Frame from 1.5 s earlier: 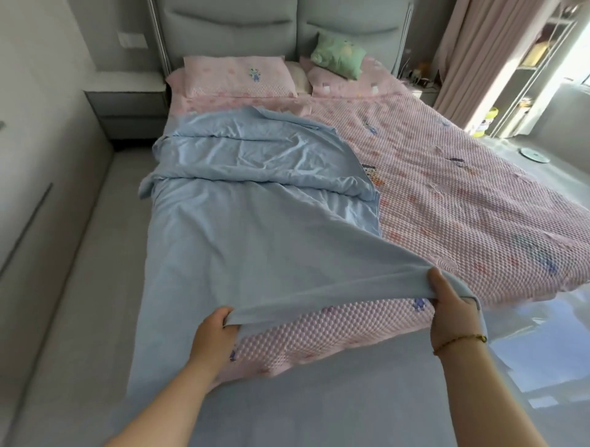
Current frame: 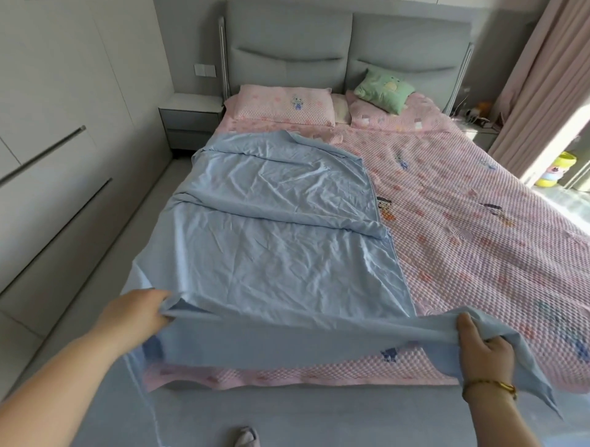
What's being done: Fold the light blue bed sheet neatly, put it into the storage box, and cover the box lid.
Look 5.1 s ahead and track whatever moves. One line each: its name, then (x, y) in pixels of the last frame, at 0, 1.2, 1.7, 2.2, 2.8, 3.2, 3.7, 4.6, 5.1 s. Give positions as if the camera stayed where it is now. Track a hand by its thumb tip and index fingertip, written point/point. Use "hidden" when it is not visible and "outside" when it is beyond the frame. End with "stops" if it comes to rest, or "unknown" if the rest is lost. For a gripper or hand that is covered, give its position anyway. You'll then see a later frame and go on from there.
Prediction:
light blue bed sheet: (277, 244) (289, 225) (302, 231) (304, 234) (314, 238) (302, 239) (263, 231) (205, 198) (189, 219)
left hand: (179, 309)/(169, 315) (322, 323)/(310, 318) (341, 369)/(348, 323) (336, 367)/(354, 333) (388, 347)/(382, 355) (279, 317)/(265, 301) (186, 339)/(189, 329) (66, 221)/(69, 221) (117, 300)/(114, 306)
right hand: (461, 311)/(456, 325) (382, 297)/(399, 291) (375, 268)/(376, 273) (392, 280)/(397, 289) (449, 299)/(457, 288) (368, 281)/(366, 269) (211, 305)/(216, 311) (149, 234)/(154, 230) (147, 255)/(158, 245)

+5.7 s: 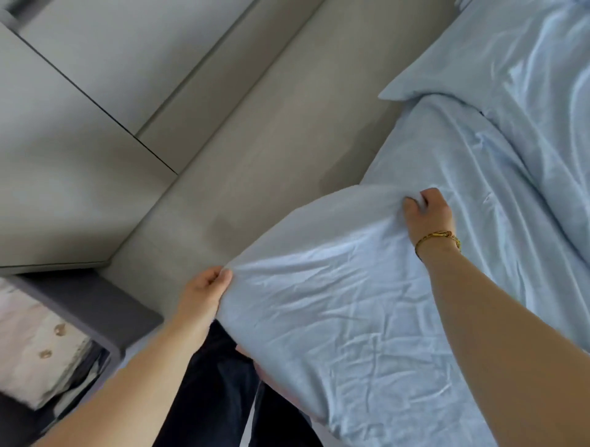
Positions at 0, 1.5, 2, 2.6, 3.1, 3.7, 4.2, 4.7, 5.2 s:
light blue bed sheet: (470, 244) (550, 335) outside outside outside outside outside outside hidden
left hand: (234, 268)/(241, 279) (418, 405)/(393, 368) outside outside outside outside outside outside outside
right hand: (407, 196)/(407, 202) outside/(488, 420) outside outside outside outside outside outside outside

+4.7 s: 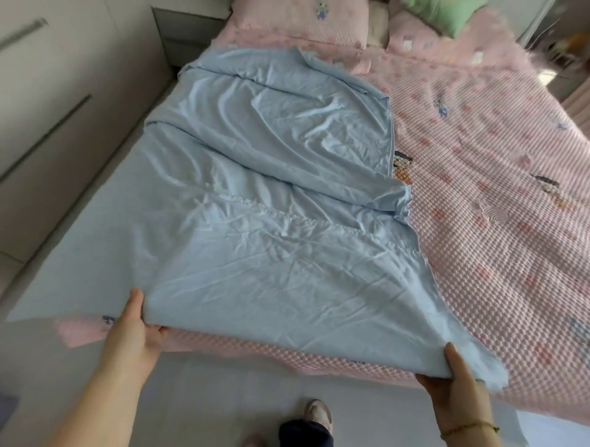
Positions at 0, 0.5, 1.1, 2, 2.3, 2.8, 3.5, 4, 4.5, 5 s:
light blue bed sheet: (272, 203) (268, 256) (302, 275) (270, 155) (255, 147) (190, 129) (106, 96) (107, 91) (109, 95) (105, 91)
left hand: (142, 283)/(156, 277) (41, 357)/(76, 333) (19, 366)/(68, 353) (214, 177)/(201, 162) (171, 228)/(146, 213) (91, 292)/(93, 266) outside/(11, 183) outside (21, 197)/(32, 182) (1, 197)/outside
right hand: (443, 338)/(443, 335) (543, 436)/(515, 413) (551, 434)/outside (365, 183)/(372, 176) (307, 191)/(309, 182) (168, 201)/(162, 192) outside/(20, 143) outside/(15, 123) outside (42, 96)/(38, 99)

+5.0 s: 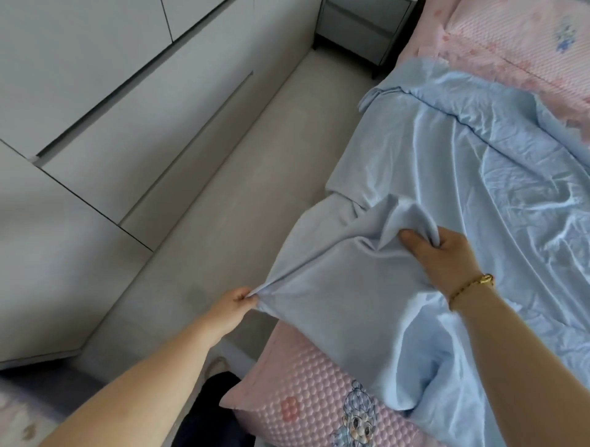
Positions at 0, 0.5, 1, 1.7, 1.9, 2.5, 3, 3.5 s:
light blue bed sheet: (461, 230) (370, 213) (446, 251) (548, 323) (574, 334) outside outside outside
left hand: (256, 295)/(260, 304) (151, 282)/(155, 294) (268, 328)/(266, 302) outside outside outside outside outside
right hand: (397, 232)/(412, 253) (282, 167)/(284, 184) (358, 301)/(353, 281) outside outside outside outside outside

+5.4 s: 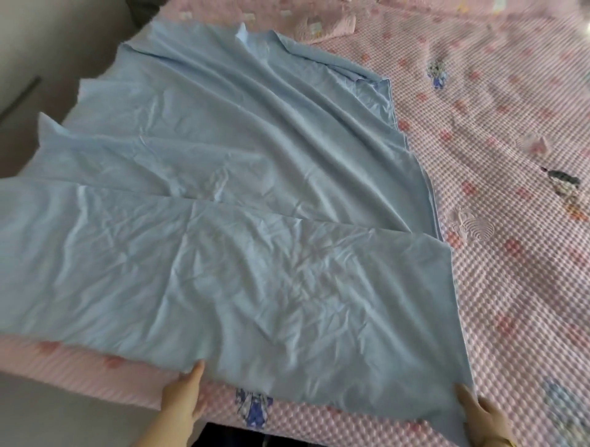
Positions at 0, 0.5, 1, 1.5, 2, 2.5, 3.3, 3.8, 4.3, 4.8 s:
light blue bed sheet: (244, 212) (219, 234) (172, 275) (137, 338) (196, 193) (219, 173) (143, 162) outside (32, 109) outside

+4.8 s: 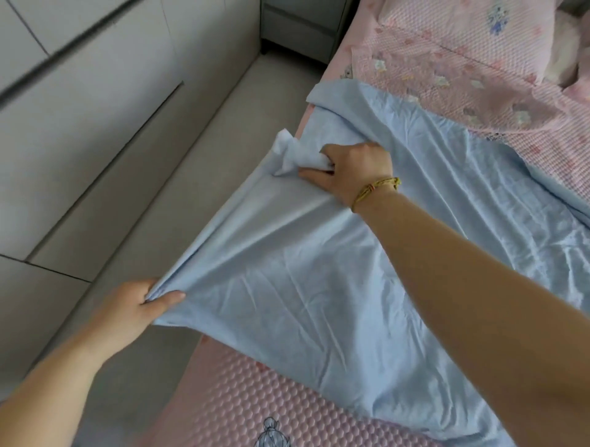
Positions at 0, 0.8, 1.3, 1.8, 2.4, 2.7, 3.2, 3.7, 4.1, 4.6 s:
light blue bed sheet: (406, 277) (372, 249) (367, 247) (391, 246) (421, 263) (436, 267) (479, 288) (477, 288) (481, 286) (494, 291)
left hand: (182, 290)/(160, 310) (203, 310)/(193, 322) (186, 292)/(184, 302) (244, 271)/(240, 251) (378, 280)/(366, 253) (467, 321)/(452, 294) (473, 325)/(449, 291) (498, 321)/(473, 299) stops
right hand: (298, 162)/(322, 157) (360, 278)/(362, 276) (366, 268)/(368, 274) (407, 262)/(423, 249) (485, 285)/(482, 290) (510, 298)/(517, 288) outside outside outside outside

